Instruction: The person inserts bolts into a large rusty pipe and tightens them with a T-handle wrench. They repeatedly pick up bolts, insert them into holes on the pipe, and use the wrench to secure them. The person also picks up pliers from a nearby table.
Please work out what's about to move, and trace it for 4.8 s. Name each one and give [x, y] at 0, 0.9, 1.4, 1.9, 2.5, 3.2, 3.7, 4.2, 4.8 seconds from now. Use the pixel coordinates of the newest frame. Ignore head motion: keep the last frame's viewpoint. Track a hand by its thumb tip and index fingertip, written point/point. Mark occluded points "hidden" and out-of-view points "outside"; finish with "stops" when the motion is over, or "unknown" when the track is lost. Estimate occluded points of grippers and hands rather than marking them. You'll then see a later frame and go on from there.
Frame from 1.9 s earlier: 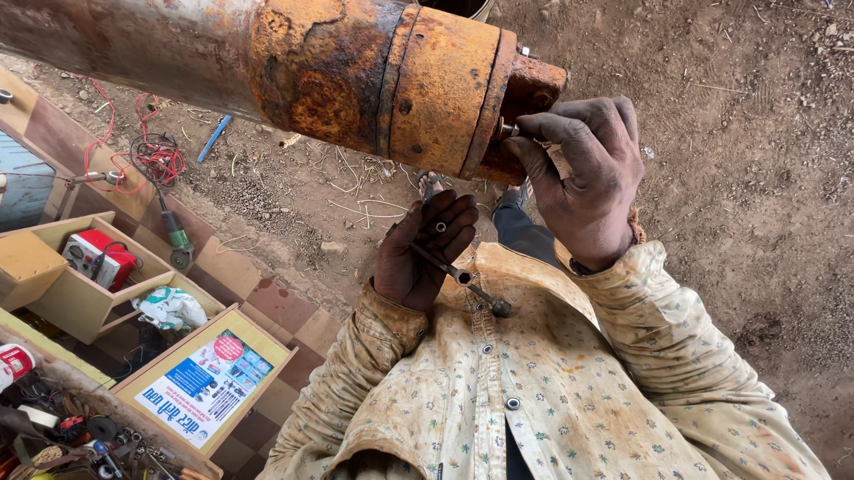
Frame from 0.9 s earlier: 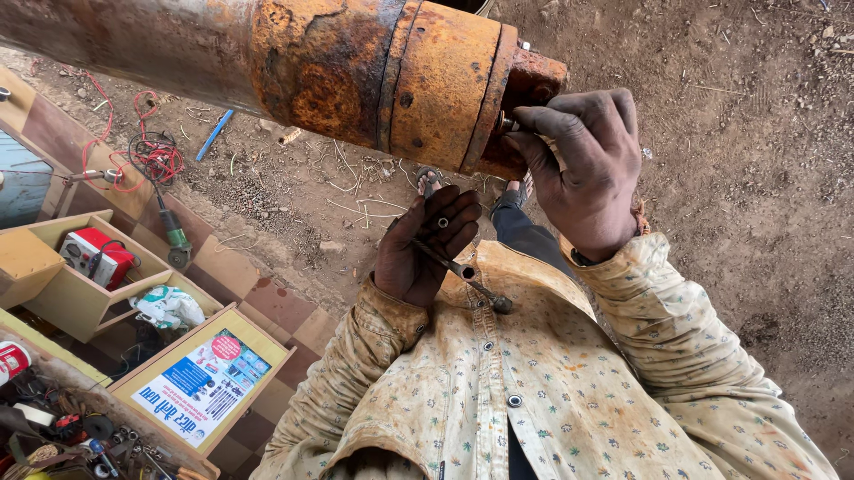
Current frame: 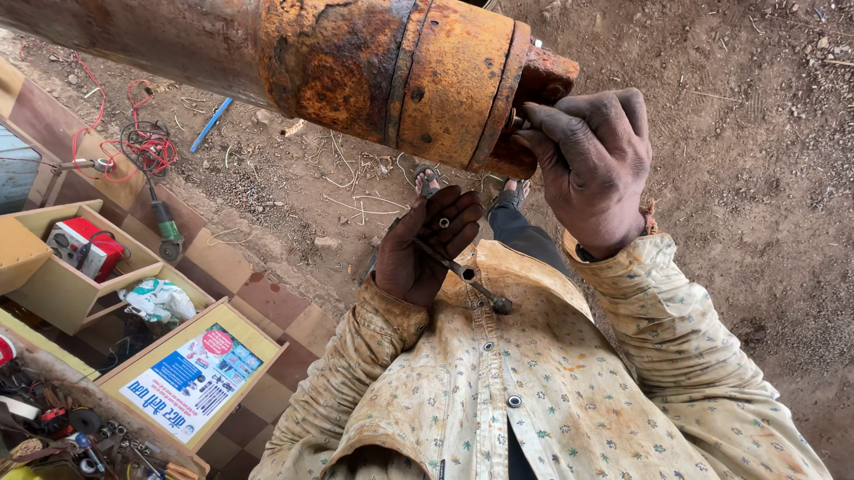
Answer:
small steel nut: [526, 123] [527, 120] [521, 120] [520, 121] [529, 123] [552, 119] [530, 122] stops
right hand: [521, 133]/[534, 110] [517, 129]/[534, 111] [519, 128]/[530, 111] [523, 131]/[531, 117] [527, 136]/[539, 119] [540, 121]/[557, 109] [538, 134]/[545, 118] stops

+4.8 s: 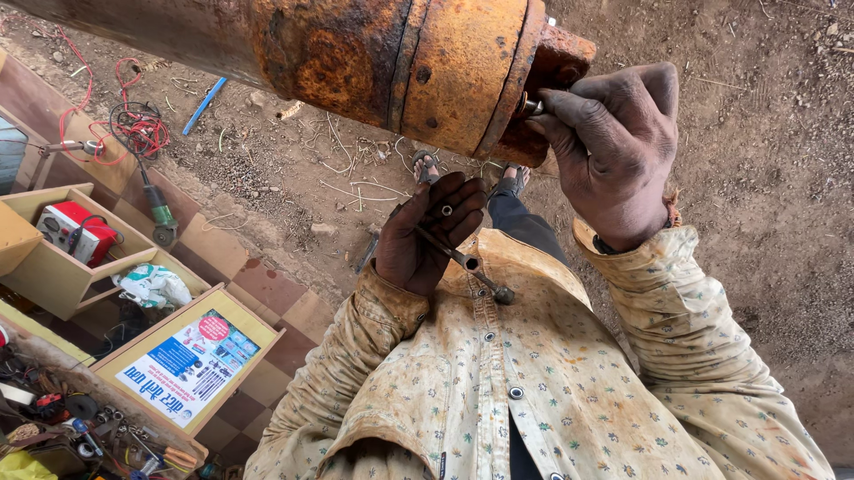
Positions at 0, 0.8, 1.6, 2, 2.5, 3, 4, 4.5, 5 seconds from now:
small steel nut: [539, 107] [550, 106] [470, 204] [490, 204] [590, 165] [551, 112] [549, 102] stops
small steel nut: [446, 209] [445, 210] [459, 216] [462, 220] [450, 216] [443, 219] stops
left hand: [417, 189]/[459, 178] [416, 192]/[456, 179] [432, 185]/[483, 164] [435, 188]/[491, 163] [424, 180]/[478, 164] [418, 186]/[469, 171] [416, 184]/[464, 168] stops
right hand: [535, 118]/[550, 99] [551, 116]/[564, 105] [483, 218]/[474, 191] [500, 218]/[503, 196] [593, 177]/[605, 153] [550, 122]/[563, 107] [552, 115]/[569, 98] [544, 117]/[557, 94] [547, 114]/[557, 93]

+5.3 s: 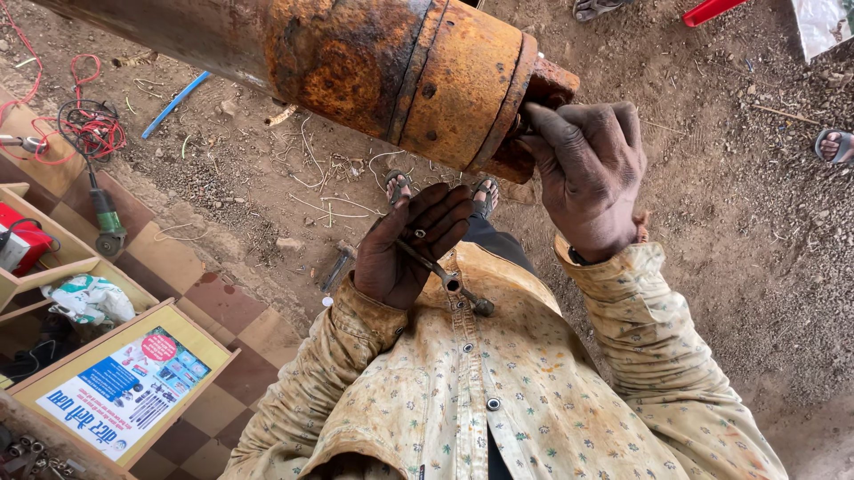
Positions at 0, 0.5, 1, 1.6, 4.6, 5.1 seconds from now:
metal cross socket wrench: [442, 273] [442, 274] [443, 273] [442, 274] [408, 349] [294, 377]
small steel nut: [419, 232] [418, 233] [418, 232] [418, 233] [370, 345] [256, 374]
left hand: [398, 201]/[443, 188] [397, 200]/[442, 187] [396, 200]/[442, 185] [396, 201]/[441, 188] [329, 344]/[340, 318] [215, 373]/[221, 352]

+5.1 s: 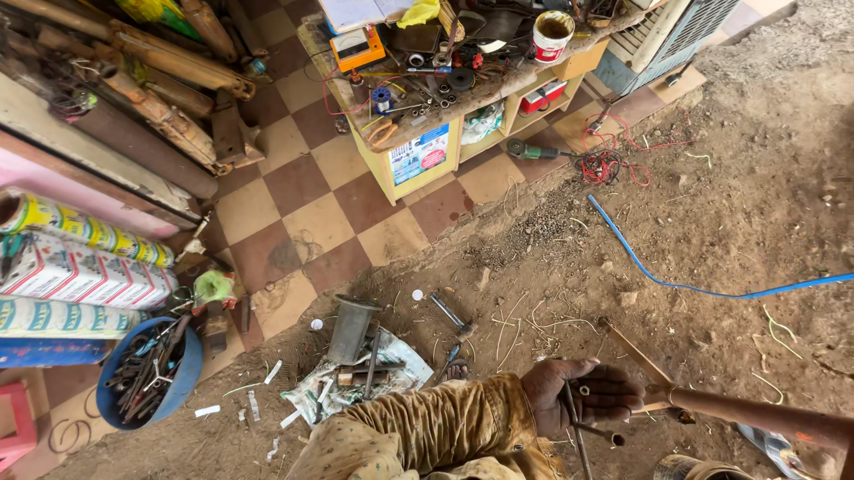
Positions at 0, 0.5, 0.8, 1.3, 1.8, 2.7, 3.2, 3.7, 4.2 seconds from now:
metal cross socket wrench: [578, 427] [577, 416] outside outside outside outside outside outside outside
small steel nut: [584, 391] [612, 428] [631, 453] hidden hidden hidden hidden hidden hidden
left hand: [593, 357]/[624, 378] [591, 346]/[626, 366] [644, 431]/[669, 444] outside outside outside outside outside outside

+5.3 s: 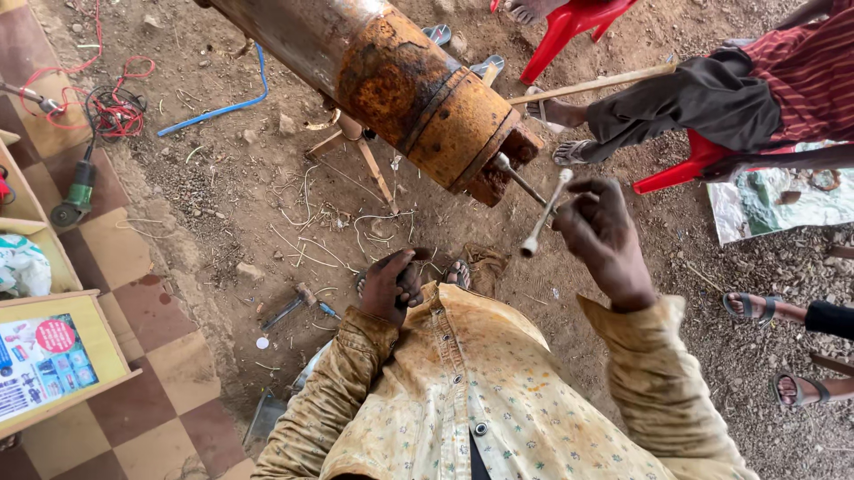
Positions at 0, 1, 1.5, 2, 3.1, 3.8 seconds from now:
left hand: [407, 251]/[427, 254] [389, 252]/[410, 252] [413, 247]/[431, 250] [508, 240]/[516, 229] [532, 208]/[521, 211] [534, 212]/[527, 226]
right hand: [565, 209]/[572, 191] [568, 195]/[559, 203] [565, 203]/[561, 204] [566, 197]/[563, 191] [616, 201]/[602, 245] [619, 218]/[594, 234]

